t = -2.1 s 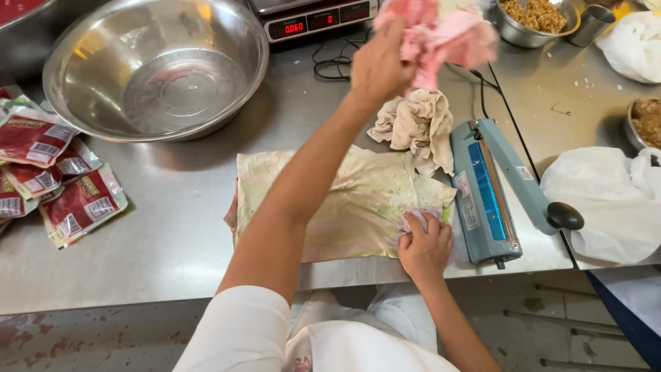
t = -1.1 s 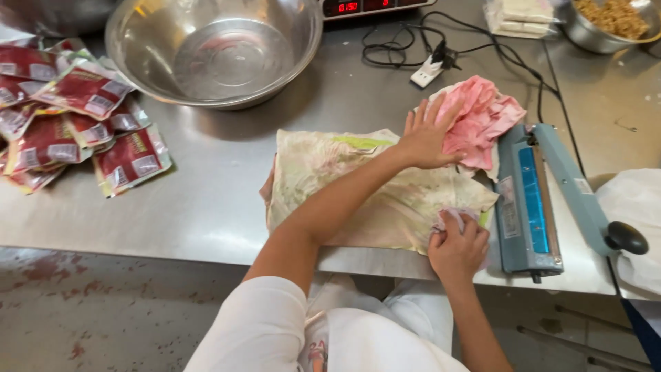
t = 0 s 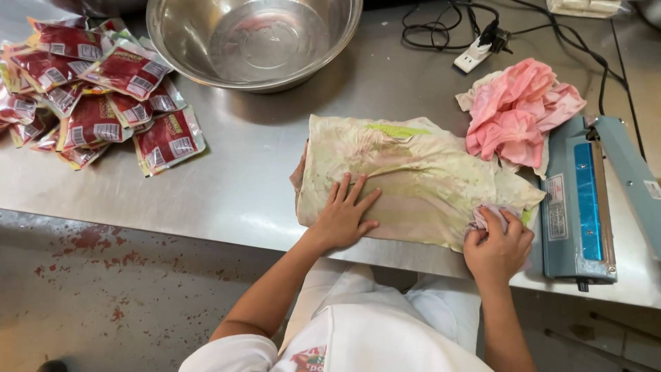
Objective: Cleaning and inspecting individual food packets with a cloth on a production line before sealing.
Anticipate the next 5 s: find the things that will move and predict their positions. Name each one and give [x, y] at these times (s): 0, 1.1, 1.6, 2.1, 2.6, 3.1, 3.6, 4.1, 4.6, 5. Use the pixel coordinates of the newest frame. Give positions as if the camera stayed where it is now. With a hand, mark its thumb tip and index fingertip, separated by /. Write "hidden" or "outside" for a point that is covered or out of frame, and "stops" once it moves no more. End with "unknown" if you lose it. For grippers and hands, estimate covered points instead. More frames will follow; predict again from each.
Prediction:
small lavender cloth: [494, 220] [494, 220] [494, 220] [494, 220] [494, 220] [494, 220] [494, 220] [494, 220] [494, 220] [486, 244]
red food packet: hidden outside outside outside outside [435, 42] [439, 205] [451, 200] [442, 204] [441, 201]
left hand: [380, 227]/[380, 193] [328, 76]/[331, 62] outside outside outside [407, 14]/[418, 16] [431, 180]/[439, 171] [421, 191]/[423, 191] [405, 184]/[408, 186] [409, 182]/[410, 176]
right hand: [485, 236]/[482, 215] [484, 235]/[480, 212] [488, 237]/[483, 213] [476, 227]/[482, 215] [486, 237]/[483, 212] [475, 207]/[479, 196] [458, 205]/[456, 205] [475, 208]/[478, 213] [477, 217]/[479, 222] [482, 230]/[489, 205]

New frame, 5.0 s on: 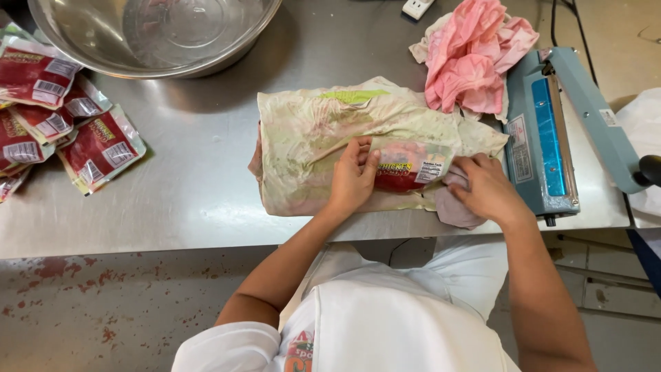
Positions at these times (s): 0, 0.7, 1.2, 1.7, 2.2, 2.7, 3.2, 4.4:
small lavender cloth: [460, 198] [413, 163] [397, 168] [433, 171] [399, 163] [458, 113] stops
red food packet: [409, 167] [379, 168] [384, 169] [389, 169] [382, 174] [398, 171] [458, 173] [531, 133]
blue heat sealer arm with black knob: [597, 118] [597, 118] [597, 118] [597, 118] [597, 118] [597, 118] [597, 118] [571, 117]
left hand: [374, 151]/[375, 144] [389, 164]/[384, 154] [379, 155]/[377, 160] [378, 155]/[379, 154] [370, 155]/[372, 155] [371, 158]/[372, 159] [427, 186]/[453, 171] [504, 144]/[495, 125]
right hand: [454, 185]/[457, 159] [402, 180]/[417, 124] [402, 185]/[403, 159] [436, 195]/[423, 126] [415, 180]/[406, 151] [427, 165]/[421, 138] [484, 178]/[486, 183] [617, 150]/[634, 132]

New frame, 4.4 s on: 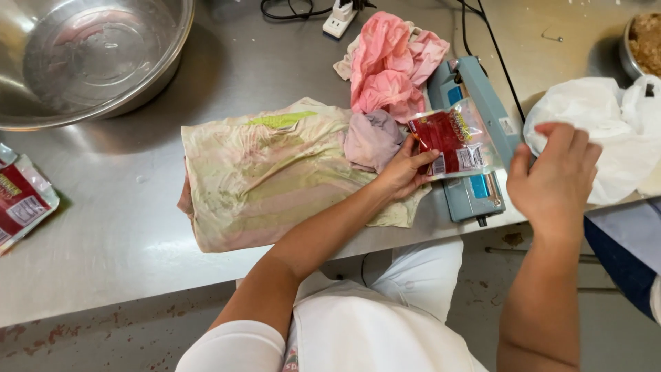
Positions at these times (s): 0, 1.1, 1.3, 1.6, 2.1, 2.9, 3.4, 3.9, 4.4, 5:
small lavender cloth: [373, 141] [373, 141] [373, 141] [373, 141] [373, 141] [373, 141] [373, 141] [372, 125] [326, 168] [374, 172]
red food packet: [454, 142] [446, 143] [448, 144] [453, 142] [448, 141] [449, 141] [366, 168] [329, 185] [317, 195] [328, 183]
blue heat sealer arm with black knob: [496, 119] [485, 126] [486, 127] [495, 120] [487, 123] [487, 122] [510, 121] stops
left hand: [437, 152]/[429, 133] [435, 150]/[429, 133] [435, 150]/[430, 133] [437, 150]/[430, 135] [434, 147]/[430, 133] [436, 144]/[430, 131] [352, 183]/[347, 144] [292, 208]/[281, 208] [284, 203]/[283, 207] [285, 205]/[282, 207]
right hand: [527, 153]/[540, 134] [517, 185]/[516, 170] [518, 182]/[518, 165] [535, 166]/[536, 138] [515, 181]/[515, 161] [516, 175]/[512, 158] [449, 156]/[440, 141] [374, 131]/[374, 109] [307, 172]/[301, 159] [366, 177]/[358, 156]

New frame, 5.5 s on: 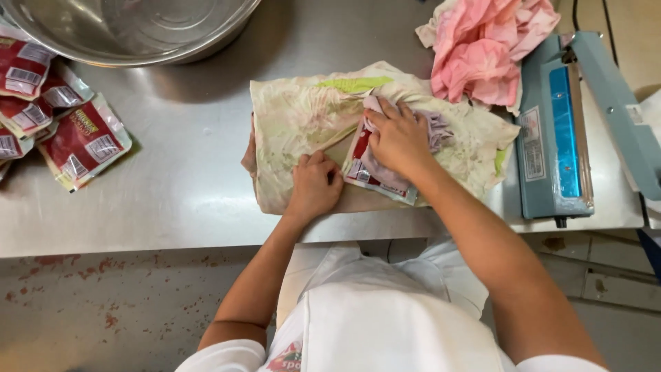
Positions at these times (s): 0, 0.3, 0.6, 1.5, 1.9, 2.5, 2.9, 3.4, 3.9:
small lavender cloth: [411, 139] [419, 181] [454, 156] [484, 197] [482, 194] [472, 185] [458, 201] [464, 182] [467, 168]
red food packet: [378, 160] [390, 150] [388, 152] [384, 146] [385, 148] [382, 144] [386, 149] stops
left hand: [343, 176]/[338, 177] [342, 173]/[338, 176] [341, 168]/[336, 171] [395, 185]/[392, 182] [402, 186]/[395, 184] [401, 177]/[393, 183] [394, 203]/[393, 198] [392, 202]/[391, 205] [387, 203]/[389, 207]
right hand: [377, 138]/[368, 116] [388, 211]/[373, 182] [425, 167]/[421, 137] [437, 206]/[447, 184] [446, 203]/[448, 176] [429, 186]/[420, 165] [417, 209]/[403, 196] [452, 164]/[448, 151] [435, 176]/[424, 144]

